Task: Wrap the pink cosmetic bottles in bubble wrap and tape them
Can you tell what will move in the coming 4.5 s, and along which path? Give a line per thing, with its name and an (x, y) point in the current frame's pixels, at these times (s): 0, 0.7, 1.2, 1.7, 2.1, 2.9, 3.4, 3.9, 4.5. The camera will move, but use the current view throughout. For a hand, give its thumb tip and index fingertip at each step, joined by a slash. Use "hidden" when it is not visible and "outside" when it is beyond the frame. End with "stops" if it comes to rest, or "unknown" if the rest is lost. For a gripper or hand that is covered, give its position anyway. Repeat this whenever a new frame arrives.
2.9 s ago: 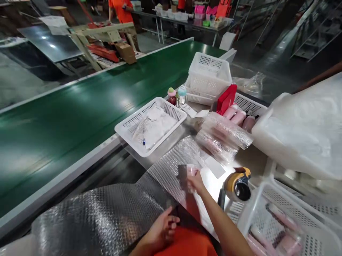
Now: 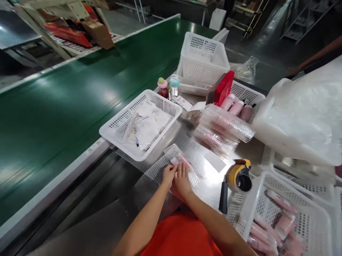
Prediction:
long bubble wrap sheet: (126, 206) (122, 206) (125, 206) (122, 211) (115, 213) (108, 222) (115, 215) stops
bunch of small pink bottles: (180, 164) (179, 163) (188, 156) (184, 164) (179, 168) (188, 164) (183, 165) (189, 161) (190, 164)
right hand: (177, 176)/(175, 167) (178, 172)/(184, 158) (188, 163)/(194, 151) (184, 169)/(183, 158) (182, 175)/(183, 165) (186, 170)/(186, 158) (180, 174)/(179, 162) (185, 169)/(188, 157) (217, 197)/(218, 188)

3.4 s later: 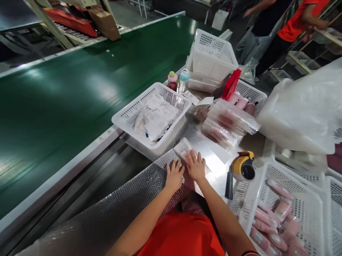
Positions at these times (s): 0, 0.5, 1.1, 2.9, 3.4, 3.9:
long bubble wrap sheet: (126, 203) (126, 203) (135, 195) (103, 224) hidden hidden
bunch of small pink bottles: (191, 156) (197, 152) (198, 155) (198, 153) (196, 155) (194, 150)
black utility knife: (229, 184) (229, 184) (228, 185) (231, 191) stops
left hand: (182, 178)/(185, 166) (184, 178)/(187, 165) (181, 167)/(178, 153) (175, 171)/(175, 169) unknown
right hand: (189, 163)/(188, 153) (194, 159)/(197, 148) (225, 185)/(225, 177) (204, 160)/(203, 151) (205, 161)/(203, 152) (194, 163)/(196, 155)

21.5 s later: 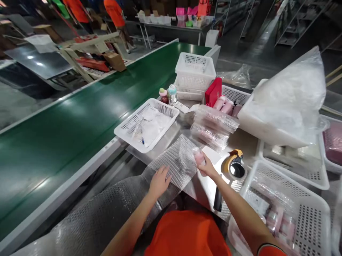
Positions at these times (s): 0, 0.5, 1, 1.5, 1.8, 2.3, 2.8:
long bubble wrap sheet: (118, 206) (132, 197) (133, 192) (133, 192) (133, 192) (137, 186) (134, 193)
bunch of small pink bottles: (199, 158) (198, 150) (178, 155) (178, 155) (180, 155) stops
left hand: (170, 178)/(171, 170) (171, 178)/(174, 165) (171, 178)/(174, 164) (172, 173)/(174, 164) (177, 163)/(177, 163) (181, 158)/(177, 162) (181, 160)/(178, 162)
right hand: (197, 163)/(198, 149) (196, 157)/(201, 143) (178, 162)/(183, 148) (175, 161)/(183, 149) (184, 152)/(188, 145) (198, 144)/(199, 145) (181, 165)/(178, 163)

